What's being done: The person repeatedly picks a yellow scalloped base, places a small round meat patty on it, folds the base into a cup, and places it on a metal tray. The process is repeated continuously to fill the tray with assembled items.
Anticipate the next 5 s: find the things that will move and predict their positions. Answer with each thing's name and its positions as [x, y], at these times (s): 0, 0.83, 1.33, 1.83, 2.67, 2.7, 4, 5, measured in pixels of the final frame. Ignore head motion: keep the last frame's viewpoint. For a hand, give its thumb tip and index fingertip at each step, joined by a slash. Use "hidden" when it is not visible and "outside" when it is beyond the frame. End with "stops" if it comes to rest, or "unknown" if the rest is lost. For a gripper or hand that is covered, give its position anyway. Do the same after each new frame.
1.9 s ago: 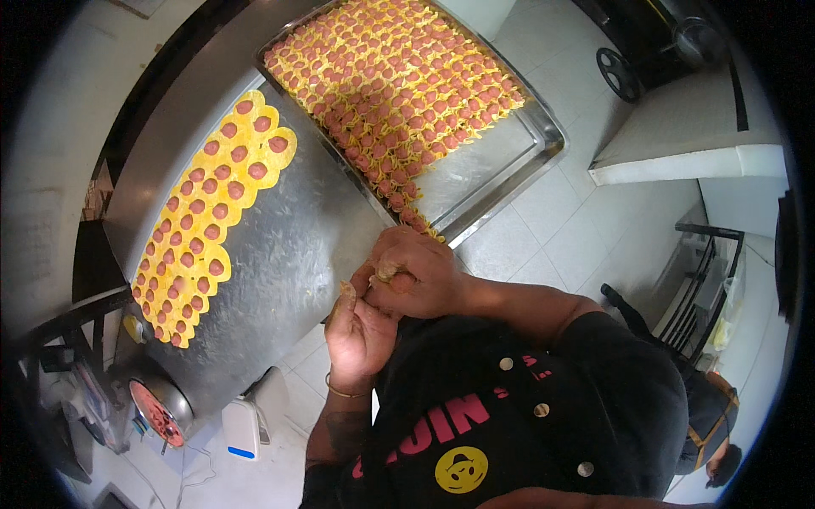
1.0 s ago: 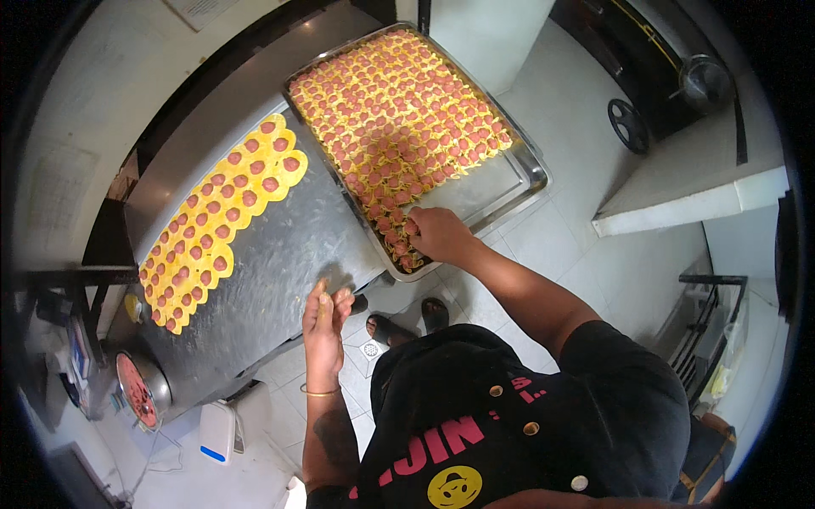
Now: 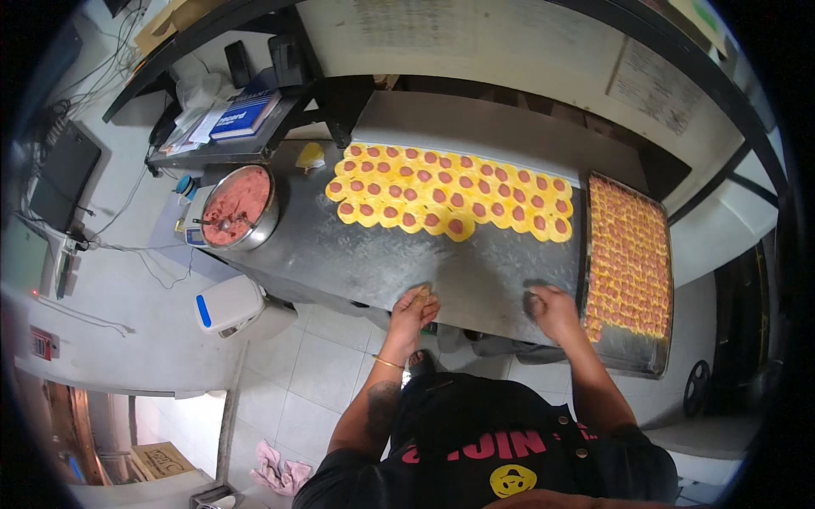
yellow wrapper with meat filling: [456, 228] [461, 246] [458, 267] [508, 297] [554, 357] [556, 356] [499, 350] [587, 371]
left hand: [422, 293]/[428, 290] [442, 271]/[452, 271] [460, 274]/[463, 266] [494, 291]/[501, 283] [536, 360]/[541, 353] [537, 357]/[541, 350] [488, 343]/[501, 333] [561, 345]/[573, 352]
right hand: [539, 299]/[535, 288] [466, 268]/[469, 257] [485, 293]/[486, 284] [514, 296]/[508, 284] [561, 359]/[556, 355] [566, 359]/[561, 355] [476, 347]/[503, 321] [570, 375]/[585, 356]

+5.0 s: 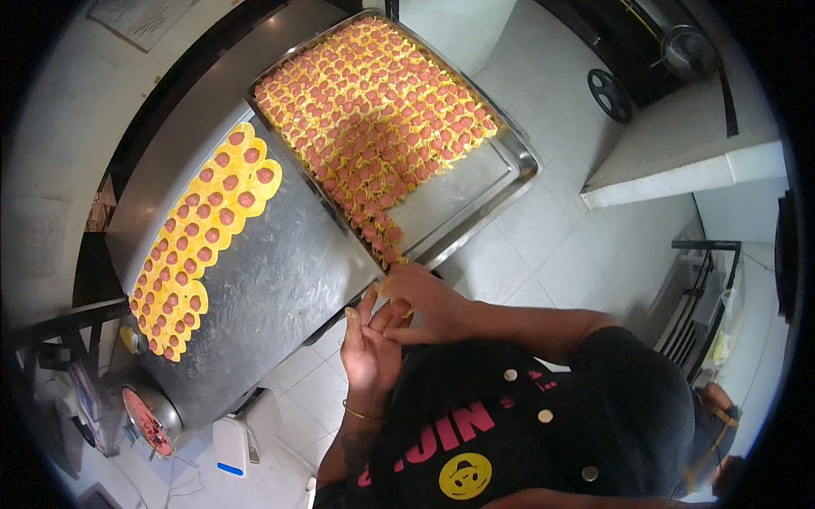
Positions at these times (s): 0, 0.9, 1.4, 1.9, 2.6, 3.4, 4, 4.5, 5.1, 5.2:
yellow wrapper with meat filling: [399, 309] [413, 240] [412, 236] hidden hidden hidden hidden hidden hidden hidden
yellow wrapper with meat filling: [195, 303] [195, 303] [195, 303] [195, 303] [205, 316] [227, 366] [286, 401] [287, 425] [259, 492] [257, 491]
left hand: [348, 309]/[380, 285] [350, 310]/[347, 291] [339, 324]/[332, 306] [264, 356]/[264, 344] [238, 329]/[236, 317] [222, 360]/[221, 349] [274, 396]/[268, 381] [281, 422]/[275, 419] [259, 474]/[252, 474] [257, 480]/[253, 478]
right hand: [391, 322]/[382, 296] [417, 251]/[416, 236] [419, 248]/[422, 234] [358, 244]/[356, 229] [225, 314]/[218, 307] [245, 341]/[235, 333] [301, 387]/[287, 377] [310, 408]/[302, 398] [285, 484]/[289, 478] [282, 494]/[268, 481]

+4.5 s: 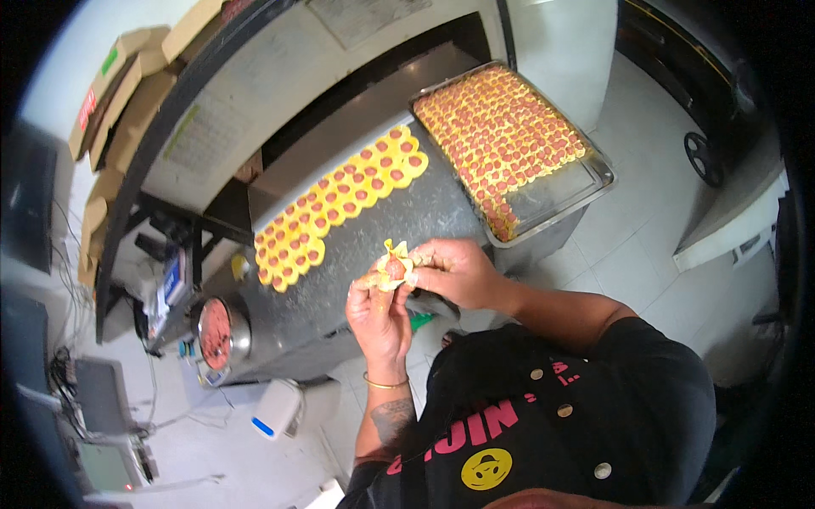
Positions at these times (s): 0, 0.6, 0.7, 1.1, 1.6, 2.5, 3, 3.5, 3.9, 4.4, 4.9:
yellow wrapper with meat filling: [395, 268] [330, 328] [322, 342] [325, 379] [362, 375] [496, 266] [538, 206] [521, 222] [522, 225] [522, 229] hidden
left hand: [386, 279]/[382, 275] [331, 335]/[326, 331] [321, 349]/[320, 345] [325, 371]/[331, 356] [364, 371]/[374, 359] [450, 269]/[483, 258] [530, 244]/[512, 226] [533, 247]/[509, 222] [530, 247]/[507, 225] [476, 277]/[454, 266] [418, 307]/[399, 302]
right hand: [414, 276]/[410, 269] [354, 343]/[361, 335] [339, 363]/[339, 335] [315, 380]/[309, 350] [347, 384]/[354, 355] [483, 282]/[485, 269] [539, 223]/[534, 214] [530, 231]/[523, 229] [529, 228]/[524, 227] [530, 232]/[531, 237] [520, 216]/[510, 211]

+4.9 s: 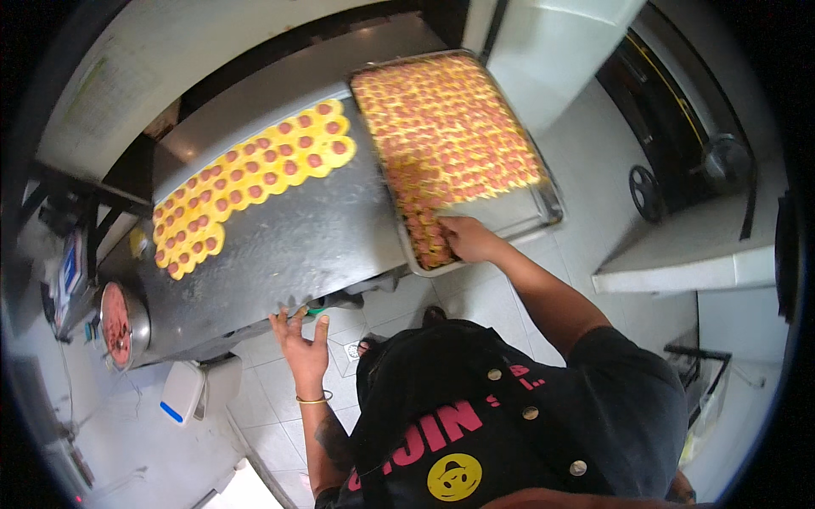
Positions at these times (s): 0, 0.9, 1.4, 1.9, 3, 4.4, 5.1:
yellow wrapper with meat filling: [210, 243] [217, 238] [218, 296] [235, 336] [267, 451] [233, 458] [330, 361]
left hand: [324, 319]/[304, 309] [239, 284]/[243, 274] [240, 285]/[246, 273] [228, 333]/[233, 313] [261, 438]/[255, 425] [235, 430]/[235, 427] [331, 350]/[338, 341]
right hand: [453, 233]/[443, 225] [254, 239]/[250, 232] [249, 299]/[242, 284] [267, 325]/[260, 318] [284, 435]/[272, 426] [239, 448]/[231, 422] [314, 368]/[322, 332]

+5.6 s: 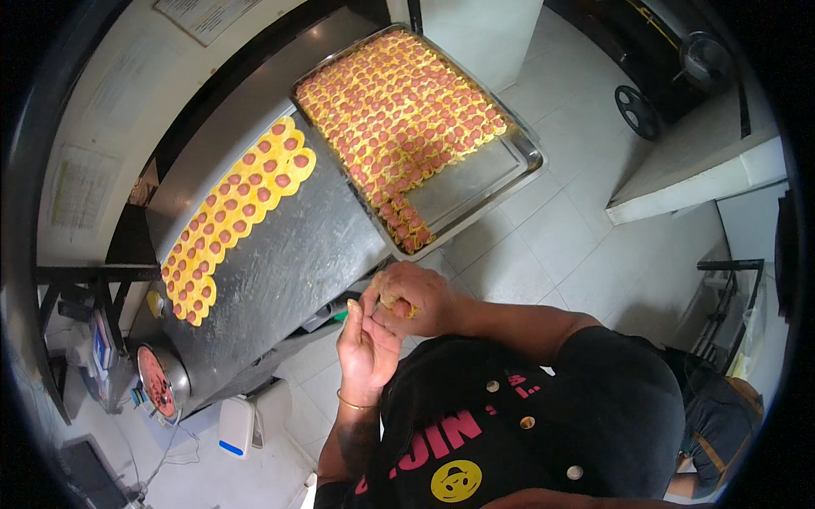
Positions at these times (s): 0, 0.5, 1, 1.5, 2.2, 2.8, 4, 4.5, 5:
yellow wrapper with meat filling: [400, 307] [419, 255] [426, 205] [422, 194] hidden hidden hidden hidden hidden
yellow wrapper with meat filling: [205, 293] [205, 293] [205, 293] [205, 293] [205, 293] [210, 298] [253, 365] [247, 404] [226, 437]
left hand: [347, 302]/[381, 278] [363, 244]/[399, 229] [351, 222]/[351, 208] [314, 322]/[317, 311] [227, 363]/[232, 353] [235, 325]/[238, 312] [251, 364]/[246, 355] [254, 400]/[249, 394] [236, 428]/[230, 422]
right hand: [377, 317]/[383, 305] [415, 268]/[414, 218] [427, 210]/[428, 201] [423, 204]/[423, 194] [285, 287]/[287, 281] [225, 302]/[224, 296] [267, 351]/[260, 341] [260, 384]/[255, 380] [246, 432]/[244, 425]

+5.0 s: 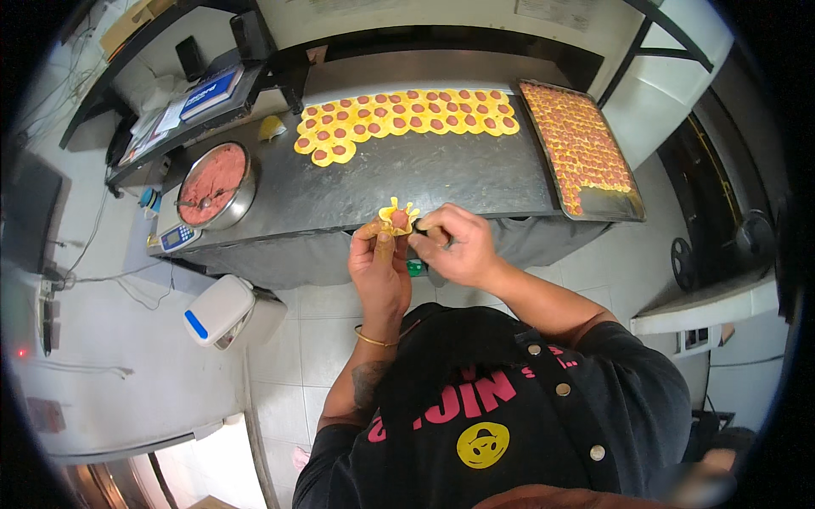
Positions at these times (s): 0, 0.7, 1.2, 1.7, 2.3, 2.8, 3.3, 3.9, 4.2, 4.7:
yellow wrapper with meat filling: [399, 219] [454, 212] [510, 201] [586, 199] [601, 204] [578, 197] [579, 201] hidden hidden hidden
left hand: [387, 232]/[385, 222] [433, 223]/[443, 213] [489, 219]/[495, 211] [561, 219]/[565, 212] [570, 182]/[576, 198] [542, 182]/[529, 184] [489, 221]/[480, 218] [352, 206]/[358, 204] [345, 203]/[345, 198] [349, 190]/[357, 187]
right hand: [416, 236]/[422, 226] [416, 221]/[440, 184] [481, 212]/[497, 178] [568, 203]/[572, 190] [591, 224]/[589, 200] [571, 209]/[572, 204] [574, 210]/[574, 206] [476, 189]/[475, 187] [361, 174]/[361, 172] [354, 169]/[354, 166]

